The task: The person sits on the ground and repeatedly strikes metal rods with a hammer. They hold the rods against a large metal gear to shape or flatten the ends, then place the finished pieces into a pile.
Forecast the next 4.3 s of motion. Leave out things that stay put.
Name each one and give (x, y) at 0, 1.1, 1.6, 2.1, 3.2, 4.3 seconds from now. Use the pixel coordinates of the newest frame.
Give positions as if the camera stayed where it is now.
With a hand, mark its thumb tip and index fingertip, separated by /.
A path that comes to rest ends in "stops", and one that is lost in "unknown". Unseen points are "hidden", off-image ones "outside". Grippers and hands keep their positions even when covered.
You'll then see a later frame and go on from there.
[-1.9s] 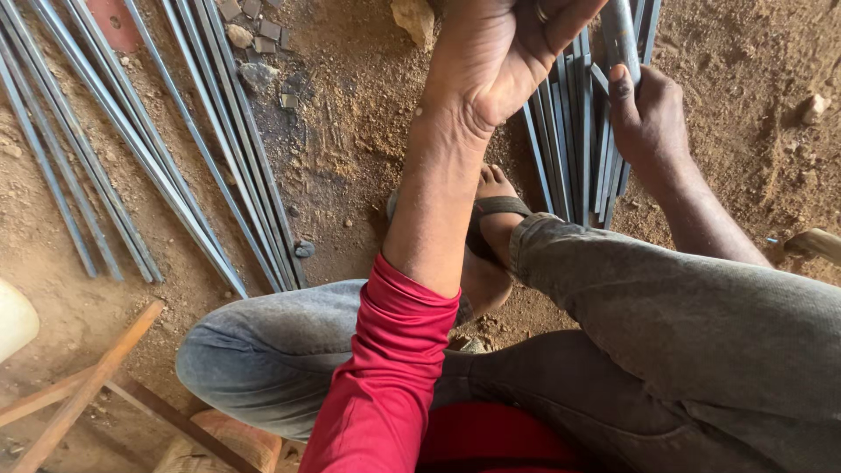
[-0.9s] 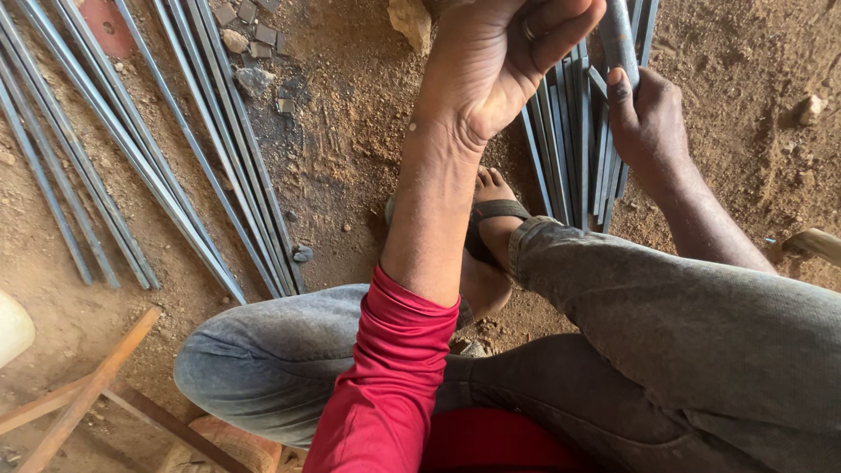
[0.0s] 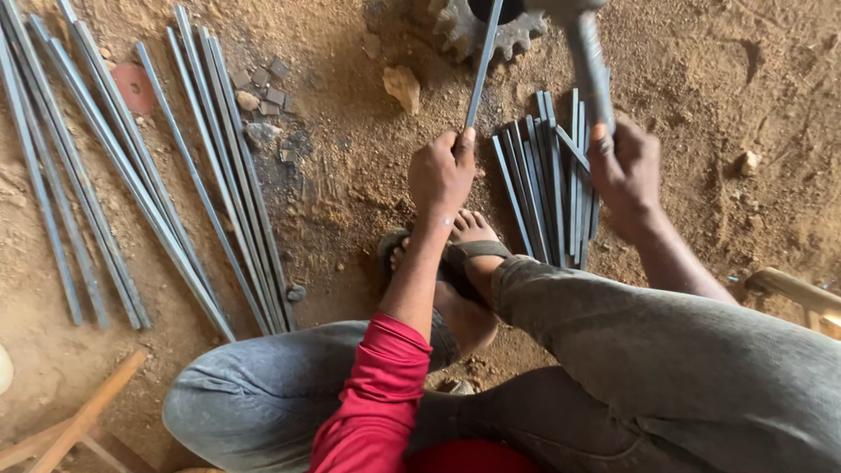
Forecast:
metal hammer: (591, 72) (614, 2) outside (577, 61) (586, 89) (680, 42)
square metal rod: (485, 59) (487, 21) (481, 24) outside (526, 60) (490, 26)
left hand: (469, 129)/(463, 157) (462, 118)/(460, 139) (451, 117)/(456, 142) (512, 71)/(525, 65) (503, 50)/(524, 38) (469, 93)/(482, 127)
right hand: (599, 122)/(595, 149) (615, 43)/(610, 83) (610, 22)/(607, 51) (589, 132)/(586, 146) (585, 135)/(584, 152) (638, 127)/(619, 131)

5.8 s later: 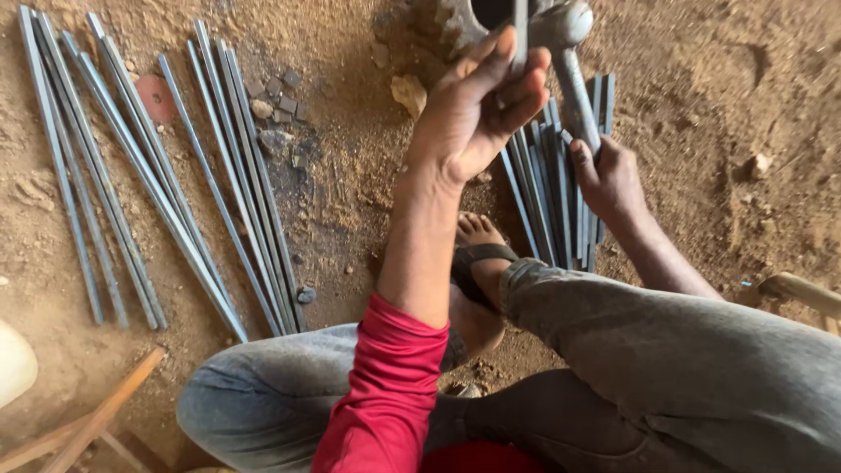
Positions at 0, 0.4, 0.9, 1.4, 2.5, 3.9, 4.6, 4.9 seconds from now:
metal hammer: (574, 85) (578, 96) (576, 92) (665, 65) (632, 27) outside (601, 32) (572, 87)
square metal rod: (520, 24) (535, 32) (520, 44) (504, 19) (494, 38) (487, 39) (469, 36) (488, 24)
left hand: (502, 51)/(524, 37) (510, 36)/(539, 32) (504, 49)/(523, 54) (490, 61)/(497, 79) (460, 130)/(457, 158) (462, 143)/(466, 168) (453, 138)/(465, 149) (478, 83)/(498, 88)
right hand: (577, 143)/(581, 160) (575, 143)/(584, 162) (579, 144)/(585, 165) (633, 141)/(622, 149) (620, 94)/(616, 104) (604, 23)/(605, 55) (605, 102)/(601, 122) (582, 147)/(592, 158)

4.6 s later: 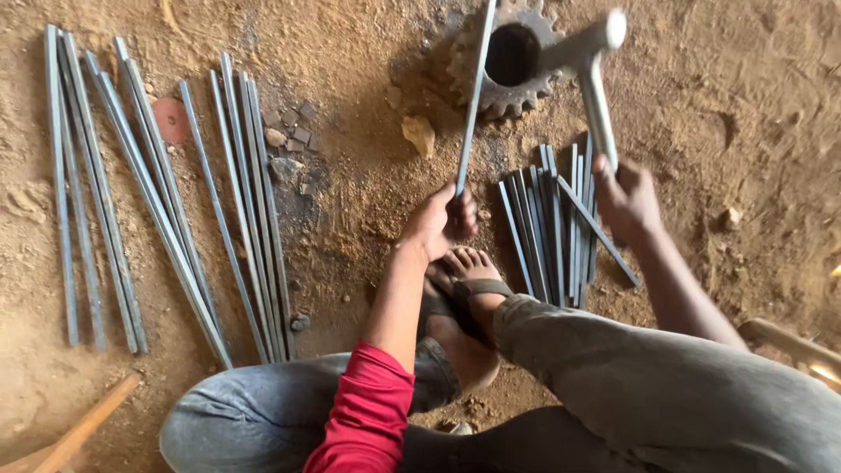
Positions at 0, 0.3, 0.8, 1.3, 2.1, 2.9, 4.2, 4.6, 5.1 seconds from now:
metal hammer: (594, 99) (566, 143) (571, 165) (570, 169) (586, 105) (567, 155) (565, 170) (562, 146) (601, 138)
square metal rod: (476, 92) (496, 85) hidden hidden (489, 111) (523, 106) hidden (490, 116) (495, 93)
left hand: (455, 181)/(467, 193) (484, 135)/(502, 140) unknown
right hand: (597, 160)/(592, 177) (575, 198)/(583, 209) (569, 197)/(578, 213) (567, 201)/(574, 213) (590, 145)/(587, 153) (567, 203)/(575, 215) (562, 198)/(575, 210) (568, 198)/(570, 208) (585, 166)/(590, 178)

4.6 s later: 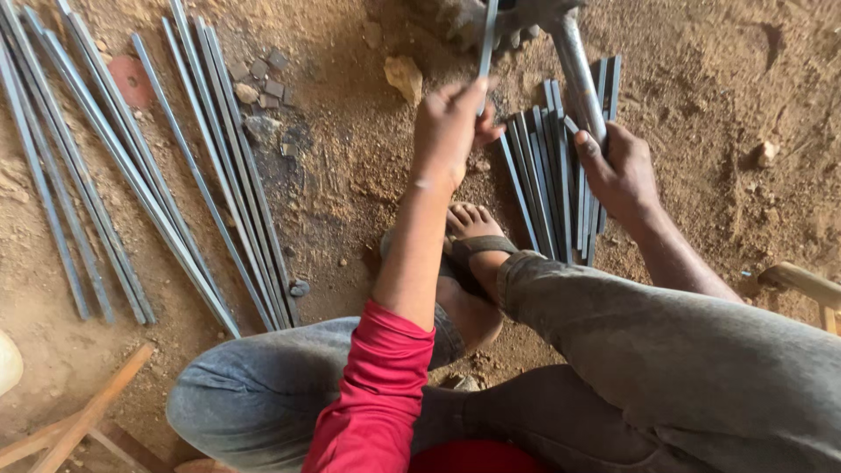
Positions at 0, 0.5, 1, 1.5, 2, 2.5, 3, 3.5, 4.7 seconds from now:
metal hammer: (576, 72) (624, 58) (600, 24) (588, 57) outside outside (588, 62) (592, 87) (565, 32)
square metal rod: (488, 39) (494, 10) (493, 27) (504, 5) (496, 9) (497, 1) (530, 24) hidden (489, 37)
left hand: (484, 85)/(496, 88) (490, 26)/(479, 77) (475, 106)/(472, 142) (478, 102)/(481, 118) (465, 99)/(478, 134) (463, 101)/(476, 130) (511, 50)/(535, 22) (522, 42)/(532, 48) (466, 115)/(453, 155)
right hand: (582, 136)/(585, 148) (603, 95)/(608, 111) (608, 69)/(607, 82) (596, 125)/(589, 138) (611, 57)/(617, 68) (615, 26)/(611, 60) (588, 120)/(591, 132) (585, 122)/(589, 133) (592, 80)/(602, 100)

